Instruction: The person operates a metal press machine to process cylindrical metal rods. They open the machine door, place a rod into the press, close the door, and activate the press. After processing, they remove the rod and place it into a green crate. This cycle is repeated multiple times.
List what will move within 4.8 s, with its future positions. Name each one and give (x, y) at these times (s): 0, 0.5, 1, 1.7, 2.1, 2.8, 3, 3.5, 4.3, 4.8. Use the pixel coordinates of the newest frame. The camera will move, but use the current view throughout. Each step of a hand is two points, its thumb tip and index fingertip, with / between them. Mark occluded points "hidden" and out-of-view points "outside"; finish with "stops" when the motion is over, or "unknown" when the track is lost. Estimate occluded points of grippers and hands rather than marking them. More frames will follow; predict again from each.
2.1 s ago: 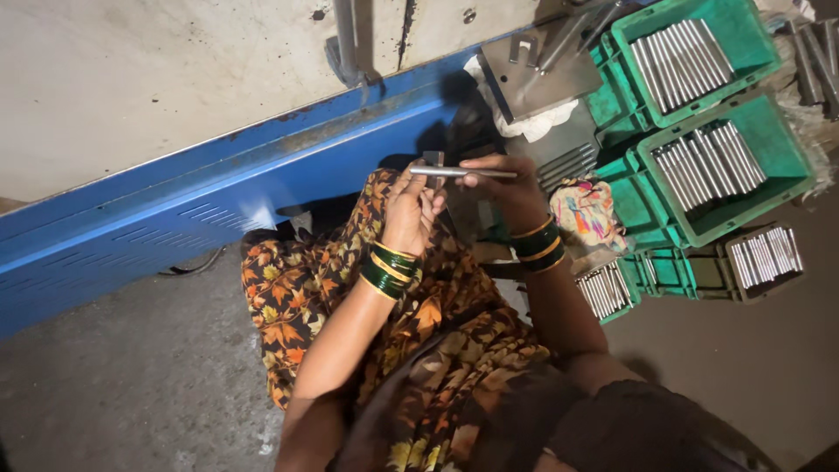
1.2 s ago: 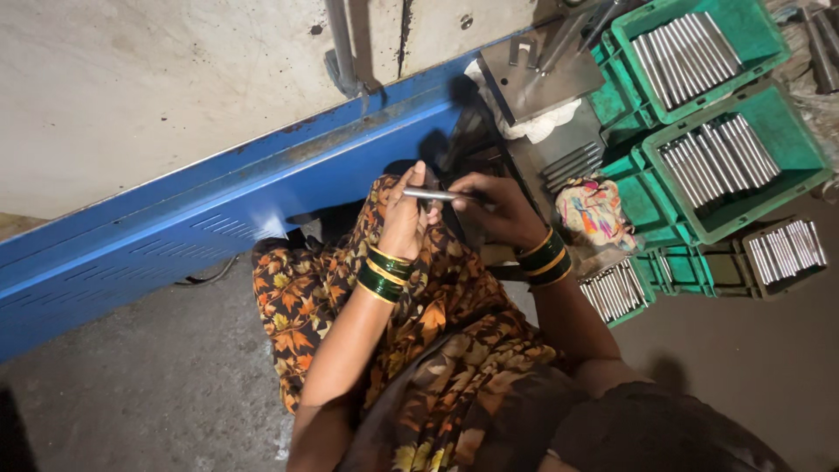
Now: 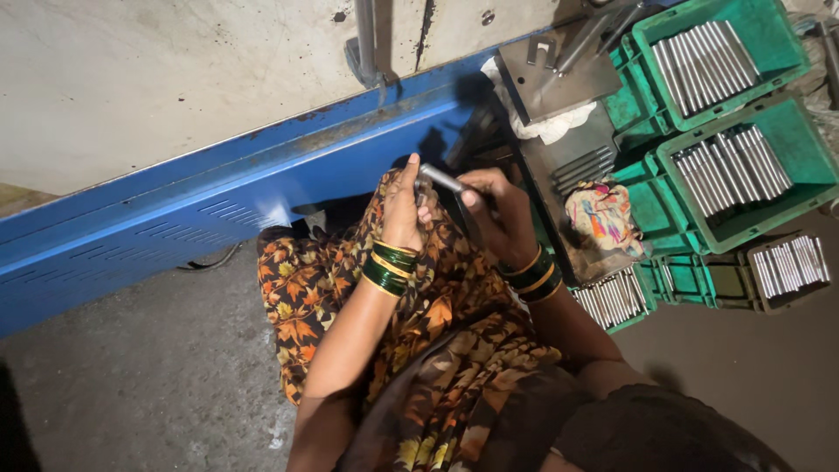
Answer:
shiny machined steel rod: (448, 182) (427, 194) (441, 199) (537, 134) (620, 99) (526, 61) (510, 65) (497, 119) (439, 176) (431, 180)
dark U-shaped snap gauge: (425, 187) (429, 182) (442, 192) (543, 123) (586, 94) (590, 87) stops
flat silver snap gauge: (541, 51) (541, 51) (541, 51) (541, 51) (541, 51) (550, 46) (538, 52) (498, 92) (424, 166) (427, 166)
left hand: (413, 159)/(417, 185) (422, 160)/(424, 179) (434, 165)/(438, 181) (466, 179)/(477, 173) (472, 187)/(485, 188) (466, 185)/(479, 189) (463, 185)/(476, 189) (448, 181)/(454, 171) (408, 173)/(419, 166) (414, 179)/(425, 178)
right hand: (465, 194)/(466, 184) (442, 202)/(441, 192) (429, 225)/(454, 203) (522, 148)/(519, 149) (603, 93)/(589, 109) (513, 64)/(534, 49) (513, 67)/(522, 66) (497, 123)/(503, 107) (440, 188)/(440, 157) (440, 187)/(447, 176)

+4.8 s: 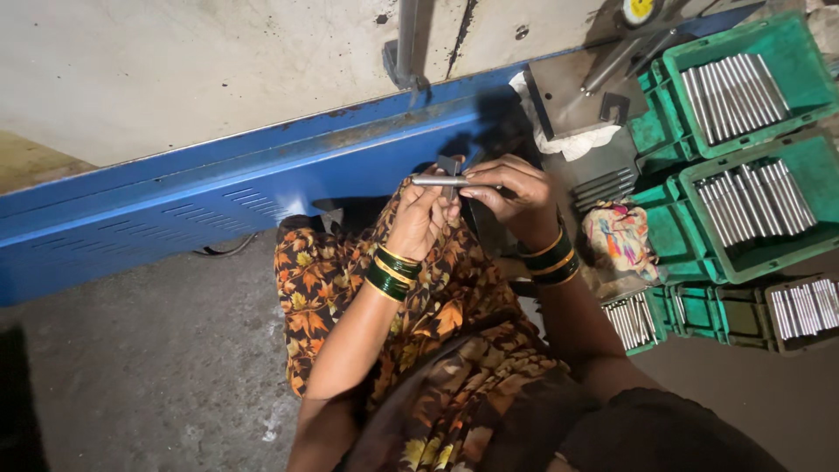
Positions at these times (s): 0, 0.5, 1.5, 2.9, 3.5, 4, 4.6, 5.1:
shiny machined steel rod: (456, 181) (454, 191) (501, 173) (459, 175) (459, 183) (467, 177) (504, 159) (481, 160)
flat silver snap gauge: (450, 170) (451, 186) (465, 199) (564, 74) stops
left hand: (437, 182)/(448, 181) (441, 188)/(451, 182) (469, 189)/(479, 180) (462, 184)/(461, 162) (441, 187)/(459, 171) (432, 179)/(438, 157) (442, 183)/(453, 169) (470, 202)/(468, 184)
right hand: (464, 189)/(472, 178) (472, 197)/(473, 186) (491, 188)/(499, 192) (463, 177)/(455, 166) (446, 183)/(442, 159) (462, 176)/(455, 164) (509, 163)/(512, 160) (488, 154)/(485, 150)

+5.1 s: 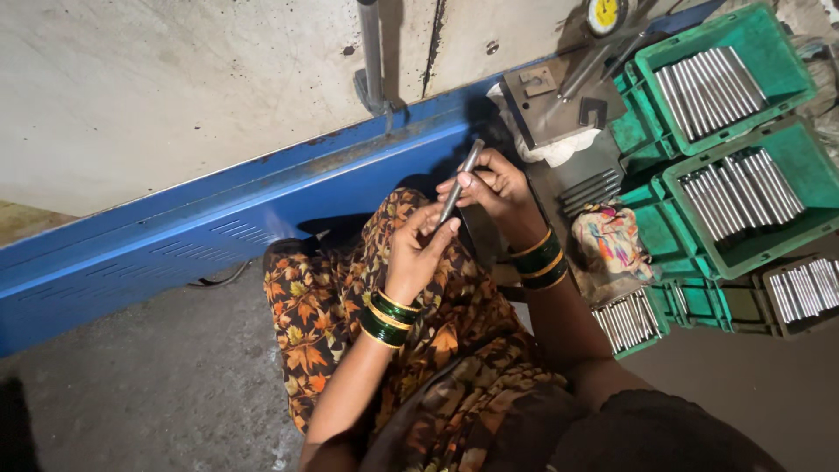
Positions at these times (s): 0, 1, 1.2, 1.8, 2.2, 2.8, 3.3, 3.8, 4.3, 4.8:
shiny machined steel rod: (460, 182) (463, 198) (460, 208) (467, 207) (485, 204) (671, 111) (757, 49) stops
left hand: (453, 225)/(449, 206) (450, 238)/(454, 223) (448, 235)/(444, 221) (455, 244)/(462, 231) (473, 245)/(483, 238) (538, 240)/(543, 246) (539, 230)/(546, 235) (542, 217)/(549, 224) (549, 214)/(557, 222) (555, 212)/(562, 219)
right hand: (465, 176)/(462, 173) (476, 192)/(468, 169) (472, 200)/(466, 175) (493, 180)/(471, 178) (486, 218)/(482, 191) (667, 128)/(677, 98) (756, 67)/(764, 30) (757, 63)/(756, 43) (757, 57)/(760, 51) (761, 67)/(758, 57)

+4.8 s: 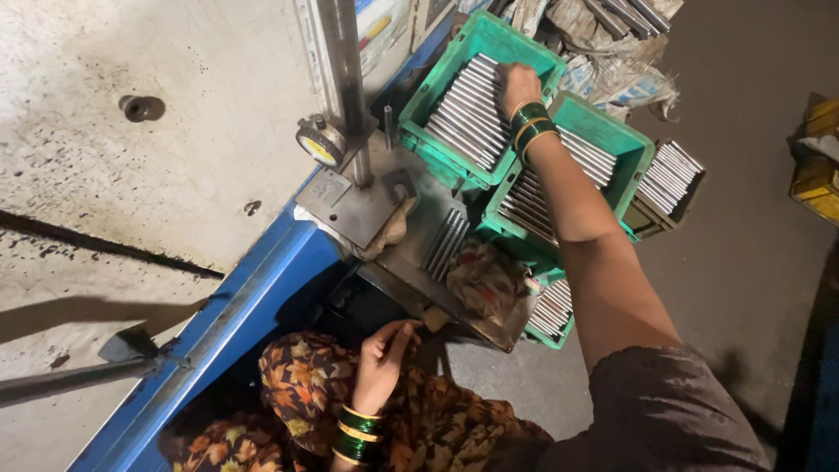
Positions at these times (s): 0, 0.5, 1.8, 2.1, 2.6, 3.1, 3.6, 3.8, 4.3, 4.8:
left hand: (409, 328)/(420, 326) (413, 323)/(424, 320) (474, 318)/(477, 319) (466, 318)/(473, 321) (460, 315)/(469, 316) (453, 316)/(463, 319) (440, 320)/(448, 319) (444, 318)/(452, 317) (441, 318)/(449, 319) (429, 319)/(435, 321)
right hand: (503, 77)/(496, 69) (496, 73)/(493, 67) (488, 72)/(502, 57) (483, 87)/(493, 68) (496, 77)/(500, 69) (505, 84)/(500, 72) (518, 67)/(511, 48) (510, 69)/(516, 54) (521, 74)/(522, 52) (524, 66)/(524, 46)

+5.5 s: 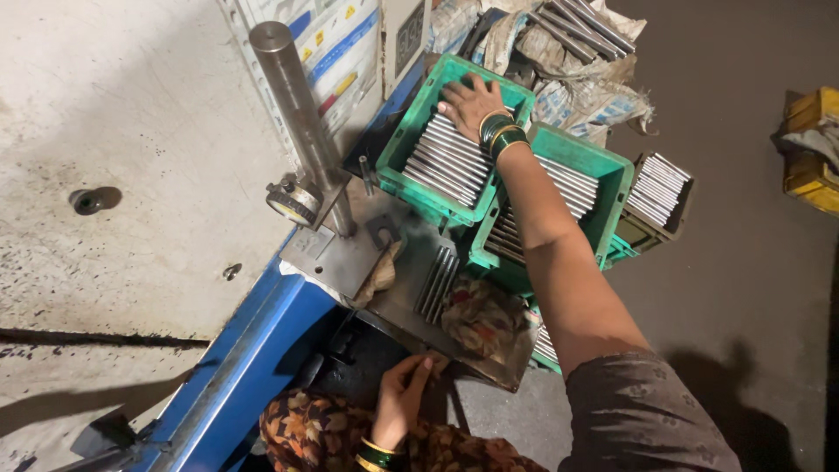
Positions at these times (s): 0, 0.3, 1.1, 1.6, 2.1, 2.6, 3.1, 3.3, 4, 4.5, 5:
colourful cloth rag: (484, 316) (484, 316) (484, 316) (491, 319) (334, 417) outside outside outside outside (370, 465) (499, 339)
left hand: (429, 362)/(437, 365) (428, 369)/(437, 370) (420, 433)/(429, 422) outside/(424, 470) (326, 471)/(354, 420) outside outside/(292, 468) outside/(342, 466) outside/(296, 459) outside/(399, 458) outside
right hand: (437, 105)/(439, 88) (443, 95)/(443, 80) (446, 229)/(438, 214) (459, 350)/(443, 325) outside/(320, 469) outside outside outside outside outside (462, 362)/(466, 326)

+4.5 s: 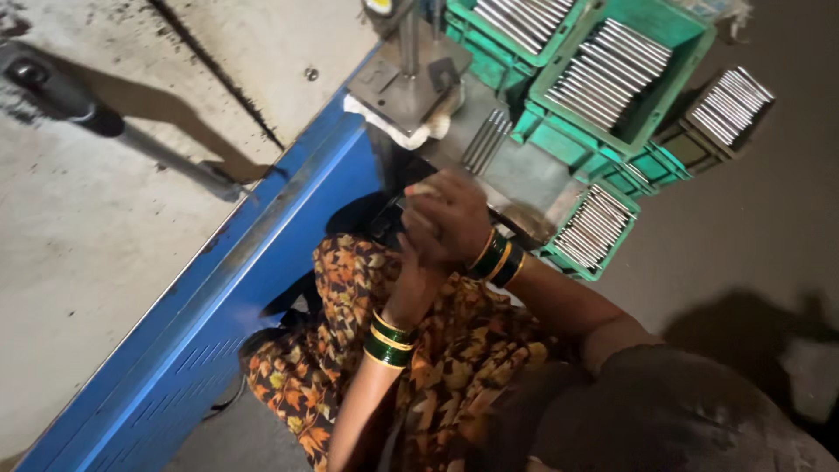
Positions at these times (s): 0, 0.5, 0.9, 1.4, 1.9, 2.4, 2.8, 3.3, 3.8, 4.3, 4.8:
colourful cloth rag: (426, 203) (543, 163) stops
dull grey steel rod: hidden (494, 145) (494, 145) (494, 147) (469, 148) (340, 33) outside outside stops
left hand: (411, 237)/(446, 221) (445, 237)/(478, 236) (439, 236)/(468, 237) (413, 233)/(439, 230) (297, 217)/(267, 199) (198, 129)/(206, 138) (205, 124)/(219, 148) (200, 120)/(214, 140) (207, 124)/(218, 139) (204, 123)/(216, 136) (201, 124)/(210, 132)
right hand: (410, 219)/(412, 204) (505, 183)/(514, 153) (490, 172)/(492, 165) (500, 179)/(489, 169) (477, 129)/(484, 122) (300, 38)/(309, 33) outside outside outside outside outside

